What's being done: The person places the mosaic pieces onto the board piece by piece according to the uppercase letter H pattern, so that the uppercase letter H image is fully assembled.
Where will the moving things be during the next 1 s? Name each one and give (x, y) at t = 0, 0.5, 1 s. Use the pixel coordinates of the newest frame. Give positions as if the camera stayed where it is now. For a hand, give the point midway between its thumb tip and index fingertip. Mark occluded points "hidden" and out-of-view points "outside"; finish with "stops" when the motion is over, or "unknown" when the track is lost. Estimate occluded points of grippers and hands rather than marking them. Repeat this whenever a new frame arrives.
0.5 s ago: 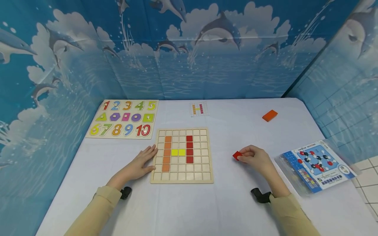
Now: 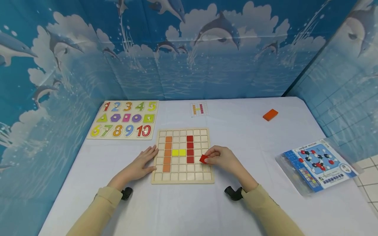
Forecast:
red square mosaic tile: (203, 159) (191, 165) (190, 167)
right hand: (211, 159) (197, 164) (197, 166)

